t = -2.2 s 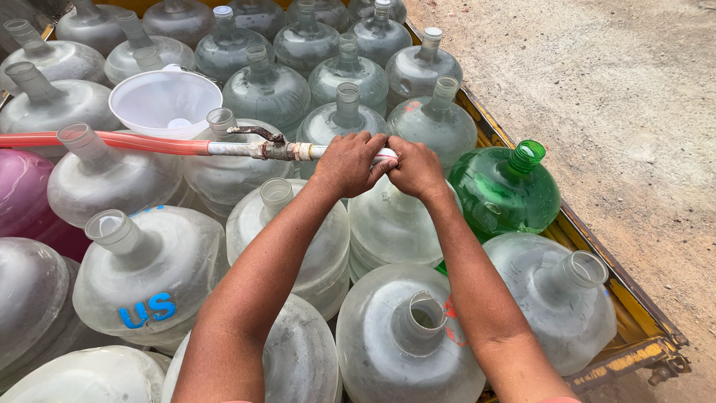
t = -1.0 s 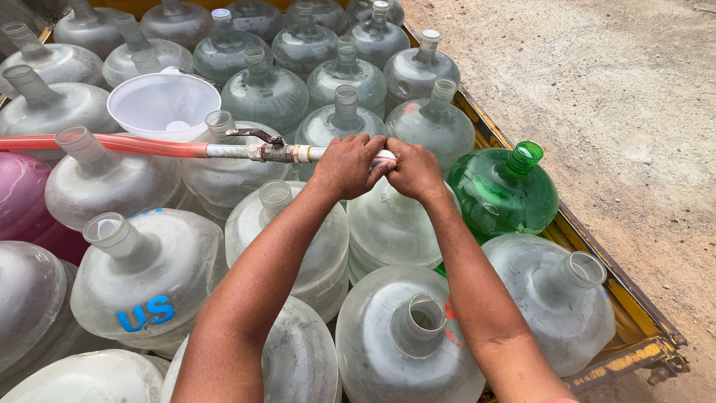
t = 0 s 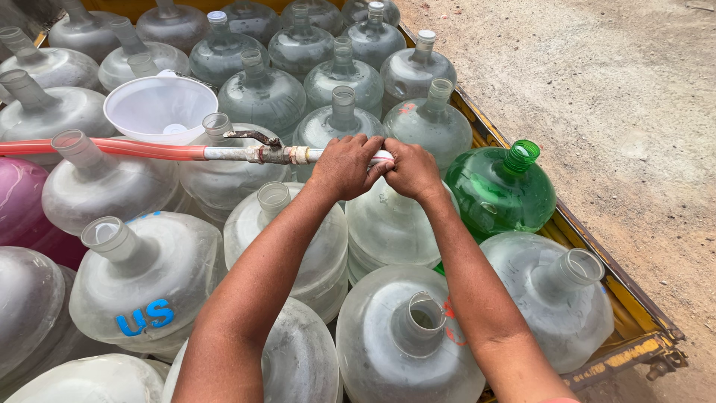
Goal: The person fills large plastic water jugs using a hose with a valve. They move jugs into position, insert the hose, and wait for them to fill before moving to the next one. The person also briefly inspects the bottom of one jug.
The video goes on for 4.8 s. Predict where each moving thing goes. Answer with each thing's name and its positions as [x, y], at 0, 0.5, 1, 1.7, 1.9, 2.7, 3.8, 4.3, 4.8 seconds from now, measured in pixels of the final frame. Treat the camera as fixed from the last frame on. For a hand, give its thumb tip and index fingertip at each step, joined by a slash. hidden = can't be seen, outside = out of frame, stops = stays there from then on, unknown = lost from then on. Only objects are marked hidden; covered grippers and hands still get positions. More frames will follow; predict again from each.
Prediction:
orange hose with metal valve and white end: [270, 154] [270, 157] [271, 150] [269, 154] [271, 153] [273, 154] [274, 153] [266, 145] [261, 140]
left hand: [391, 166]/[380, 144] [390, 165]/[378, 143] [379, 163]/[359, 146] [380, 164]/[357, 150] [379, 165]/[357, 150] [380, 166]/[358, 151] [370, 165]/[377, 136] [358, 143]/[375, 119] [355, 136]/[371, 115]
right hand: [382, 165]/[385, 158] [384, 165]/[383, 156] [380, 161]/[390, 155] [378, 163]/[389, 157] [378, 163]/[389, 156] [380, 163]/[389, 156] [376, 165]/[391, 161] [377, 150]/[390, 142] [373, 146]/[385, 137]

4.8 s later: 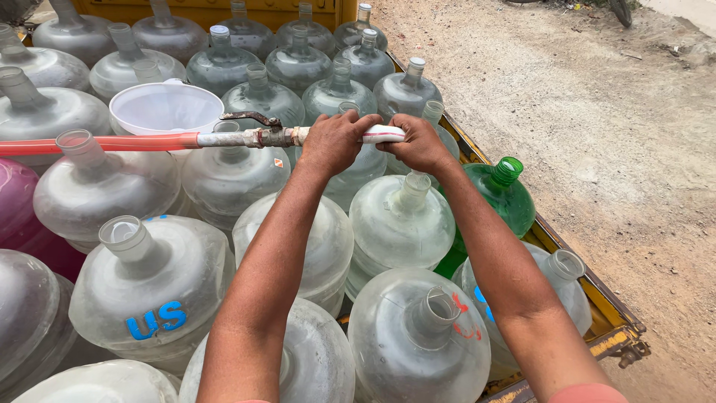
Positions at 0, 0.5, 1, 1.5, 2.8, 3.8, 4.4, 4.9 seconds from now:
orange hose with metal valve and white end: [271, 137] [271, 137] [273, 142] [272, 150] [286, 161] stops
left hand: [360, 138]/[377, 119] [359, 140]/[376, 121] [358, 146]/[377, 130] [350, 158]/[367, 144] [367, 172]/[375, 158] stops
right hand: [377, 147]/[388, 141] [375, 149]/[386, 141] [376, 158]/[386, 152] [371, 167]/[381, 159] [383, 177]/[396, 171] stops

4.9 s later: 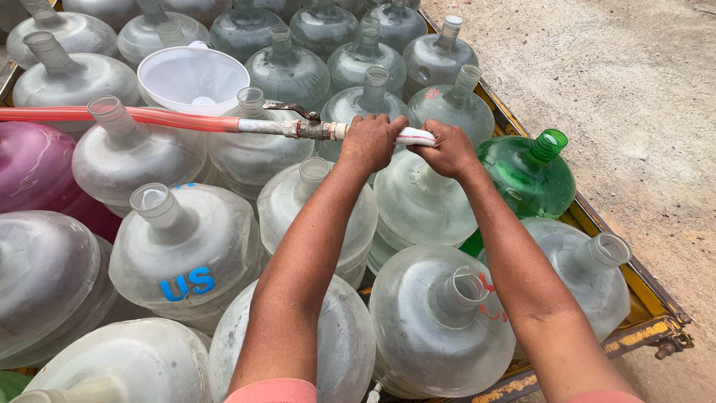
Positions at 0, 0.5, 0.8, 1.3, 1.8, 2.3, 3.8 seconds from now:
orange hose with metal valve and white end: [310, 130] [309, 129] [310, 130] [310, 130] [312, 130] [309, 126] [323, 139]
left hand: [387, 143]/[398, 128] [387, 145]/[398, 128] [387, 143]/[399, 127] [386, 143]/[399, 128] [389, 144]/[401, 128] [388, 135]/[399, 119] [296, 289]/[284, 246]
right hand: [408, 150]/[424, 144] [408, 149]/[423, 145] [409, 149]/[424, 145] [409, 149]/[425, 144] [410, 149]/[425, 144] [406, 144]/[420, 144] [315, 150]/[324, 140]

